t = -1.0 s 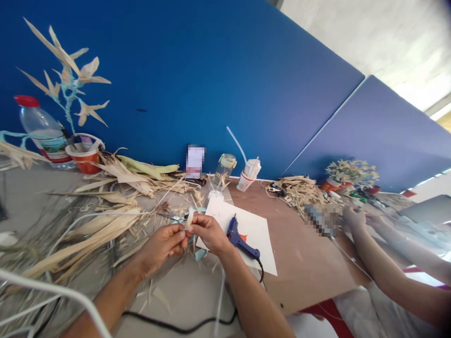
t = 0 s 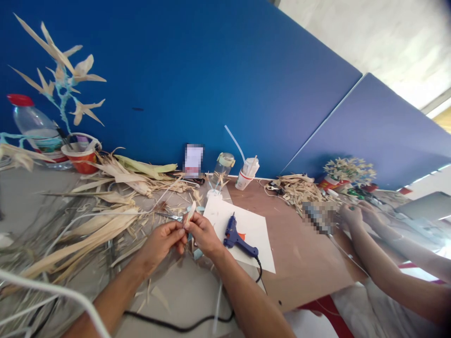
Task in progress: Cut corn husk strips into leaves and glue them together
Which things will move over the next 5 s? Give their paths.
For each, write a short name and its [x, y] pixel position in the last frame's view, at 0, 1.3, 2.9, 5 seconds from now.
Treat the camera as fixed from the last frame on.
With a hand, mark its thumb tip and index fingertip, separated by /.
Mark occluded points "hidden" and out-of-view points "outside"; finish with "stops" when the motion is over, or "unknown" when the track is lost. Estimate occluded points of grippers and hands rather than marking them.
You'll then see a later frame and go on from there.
small corn husk leaf: [190, 212] [182, 207] [133, 192] hidden
left hand: [191, 229]/[186, 237] [185, 222]/[183, 227] [143, 203]/[143, 203] unknown
right hand: [184, 224]/[186, 227] [188, 219]/[185, 212] unknown

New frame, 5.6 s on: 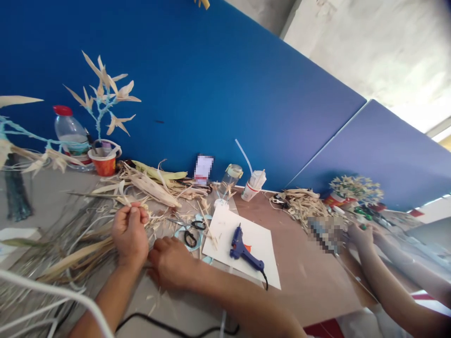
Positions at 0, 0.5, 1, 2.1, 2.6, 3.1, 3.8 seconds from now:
small corn husk leaf: hidden [158, 200] [175, 209] [166, 208] [170, 209] [182, 213] [182, 213]
pale corn husk strip: hidden [187, 216] [185, 225] [186, 227] [186, 218] [188, 226] [190, 232]
right hand: [150, 270]/[153, 262] [192, 223]/[194, 225] [187, 227]/[187, 231] [197, 227]/[198, 229] [195, 227]/[196, 231] [191, 227]/[194, 231] [192, 230]/[192, 237]

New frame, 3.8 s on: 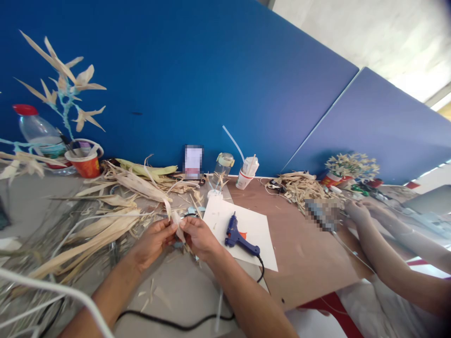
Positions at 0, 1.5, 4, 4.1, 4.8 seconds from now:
small corn husk leaf: [168, 207] [170, 209] [153, 205] stops
black-handled scissors: [180, 229] [180, 229] [190, 215] [196, 215] [186, 211]
pale corn husk strip: [178, 225] [183, 214] [165, 206] [165, 206] [168, 211]
left hand: [182, 225]/[183, 225] [181, 222]/[178, 221] [165, 211]/[163, 218] [165, 211]/[164, 217] [165, 213]/[159, 223]
right hand: [178, 223]/[180, 231] [192, 211]/[190, 217] [194, 222]/[191, 214] [195, 216]/[193, 212] [186, 219]/[184, 209]

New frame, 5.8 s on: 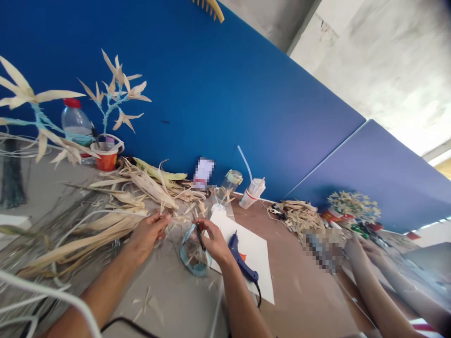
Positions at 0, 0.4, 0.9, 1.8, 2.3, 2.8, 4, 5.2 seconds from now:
small corn husk leaf: [161, 208] [158, 207] [158, 207] [159, 206] [159, 205] [156, 203] [169, 214] [172, 214]
black-handled scissors: [198, 230] [196, 231] [194, 232] [192, 234] [191, 236] [201, 230] [204, 221] [211, 220]
left hand: [175, 216]/[167, 223] [171, 213]/[166, 220] [170, 214]/[166, 220] [169, 214]/[167, 219] [169, 215]/[165, 219] [167, 212]/[163, 216] [183, 222]/[176, 227] [185, 225]/[179, 226]
right hand: [192, 234]/[191, 224] [192, 240]/[190, 229] [192, 247]/[189, 235] [190, 246]/[187, 238] [192, 246]/[188, 240] [197, 241]/[194, 234] [194, 227]/[199, 214] [205, 220]/[206, 214]

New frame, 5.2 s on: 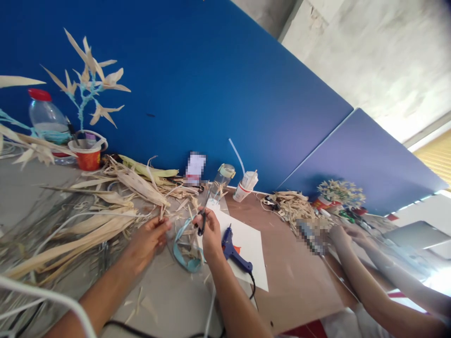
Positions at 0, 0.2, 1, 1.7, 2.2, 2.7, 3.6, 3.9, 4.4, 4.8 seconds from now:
small corn husk leaf: [161, 212] [156, 209] [163, 213] [159, 211] [161, 211] [166, 213] [170, 216] [170, 215] [155, 204] [152, 203]
black-handled scissors: [204, 216] [189, 226] [180, 229] [188, 223] [174, 238] stops
pale corn husk strip: [177, 212] [175, 210] [176, 217] [175, 210] [175, 213] [182, 221] [183, 222] [183, 222] [175, 227] [192, 216]
left hand: [176, 222]/[170, 224] [171, 218]/[165, 220] [175, 224]/[172, 221] [174, 221]/[167, 224] [174, 220]/[170, 224] [177, 220]/[176, 226] [184, 230]/[181, 231] [183, 228]/[178, 232] [160, 211]/[156, 214] [157, 210]/[154, 213]
right hand: [196, 216]/[198, 210] [183, 224]/[185, 216] [174, 230]/[173, 222] [183, 228]/[184, 217] [181, 231]/[176, 228] [189, 220]/[188, 226] [192, 218]/[189, 225] [191, 218]/[190, 227] [181, 226]/[181, 233] [201, 218]/[194, 215]

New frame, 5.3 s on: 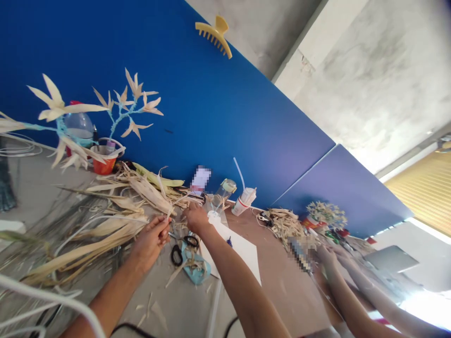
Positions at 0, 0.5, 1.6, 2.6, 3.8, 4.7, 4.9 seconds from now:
small corn husk leaf: [168, 214] [170, 215] [182, 221] [171, 214] [162, 212] [169, 213] [170, 214]
black-handled scissors: [180, 245] [180, 245] [180, 245] [180, 245] [185, 237] [197, 234] [207, 228]
thin corn husk strip: [183, 213] [186, 223] [192, 229] [184, 219] [174, 216] [183, 218] [182, 219]
left hand: [173, 219]/[169, 221] [177, 222]/[174, 224] [190, 232]/[182, 234] [182, 224]/[172, 225] [174, 220]/[166, 219] [182, 222]/[172, 224] [180, 221]/[170, 225]
right hand: [189, 218]/[183, 216] [189, 212]/[192, 219] [192, 230]/[193, 236] [203, 227]/[198, 226] [191, 243]/[188, 238] [197, 236]/[191, 227] [206, 230]/[202, 225]

